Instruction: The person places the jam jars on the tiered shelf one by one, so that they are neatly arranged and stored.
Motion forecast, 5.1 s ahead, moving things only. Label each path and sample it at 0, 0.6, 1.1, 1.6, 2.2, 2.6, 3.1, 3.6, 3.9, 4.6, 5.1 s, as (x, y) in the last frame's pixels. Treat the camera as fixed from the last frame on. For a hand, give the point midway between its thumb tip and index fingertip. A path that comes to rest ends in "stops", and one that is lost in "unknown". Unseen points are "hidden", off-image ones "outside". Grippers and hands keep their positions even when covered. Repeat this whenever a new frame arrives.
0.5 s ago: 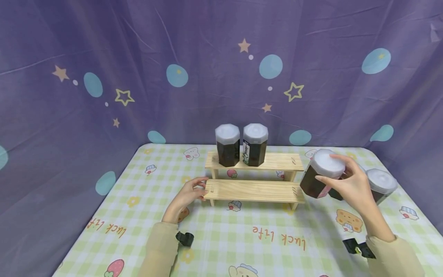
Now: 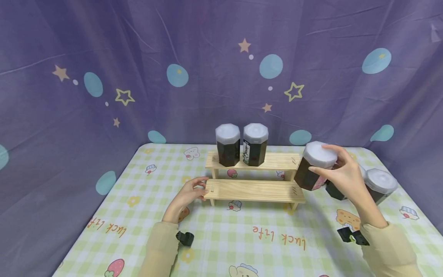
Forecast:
dark jam jar with pink label: (315, 166) (306, 158) (296, 151) (290, 148) (284, 146) stops
right hand: (313, 157) (304, 148) (296, 143) (290, 140) (280, 137) (278, 137) (278, 138) (279, 138) (287, 139) (296, 155) (313, 165)

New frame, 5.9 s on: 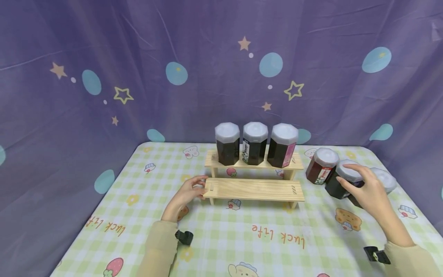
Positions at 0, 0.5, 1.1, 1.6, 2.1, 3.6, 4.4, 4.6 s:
right hand: (336, 172) (349, 174) (362, 176) (368, 176) (372, 177) stops

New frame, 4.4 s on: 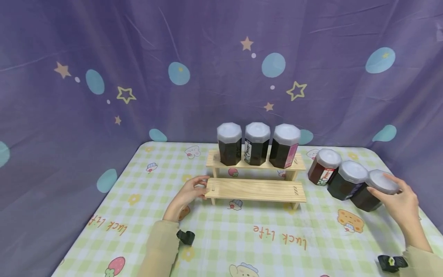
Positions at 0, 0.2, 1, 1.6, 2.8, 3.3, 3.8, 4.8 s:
dark red jam jar with magenta label: (374, 190) (374, 192) (378, 193) (365, 193) (317, 186) (299, 182) (282, 180) (251, 179)
right hand: (374, 181) (375, 181) (381, 182) (364, 181) (314, 177) (294, 174) (277, 172) (244, 171)

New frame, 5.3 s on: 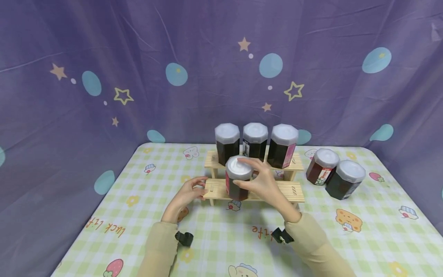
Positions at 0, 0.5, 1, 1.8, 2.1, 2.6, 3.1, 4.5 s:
dark red jam jar with magenta label: (239, 178) (232, 177) (229, 177) stops
right hand: (231, 171) (225, 170) (220, 171) (219, 170) (219, 170) (222, 171) (234, 171) (290, 172)

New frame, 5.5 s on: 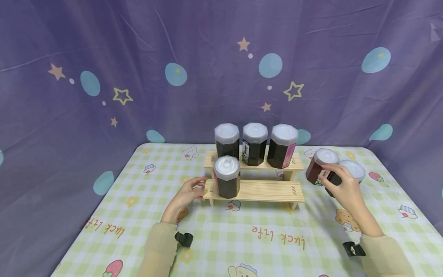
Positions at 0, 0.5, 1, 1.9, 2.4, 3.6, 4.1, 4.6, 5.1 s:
right hand: (316, 171) (330, 170) (339, 170) (344, 171) (343, 170) (342, 171) (342, 172) stops

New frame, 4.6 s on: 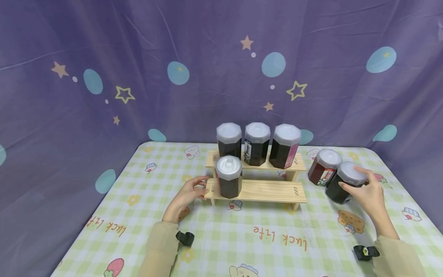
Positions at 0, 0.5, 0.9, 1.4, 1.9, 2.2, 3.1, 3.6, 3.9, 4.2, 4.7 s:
dark jam jar with purple label: (347, 182) (347, 181) (342, 182) (330, 180) (312, 179) (305, 178) (281, 178) (269, 178) (265, 179) (262, 178) (258, 178)
right hand: (343, 174) (345, 176) (341, 177) (328, 175) (309, 173) (300, 172) (275, 172) (264, 173) (259, 173) (255, 173) (251, 173)

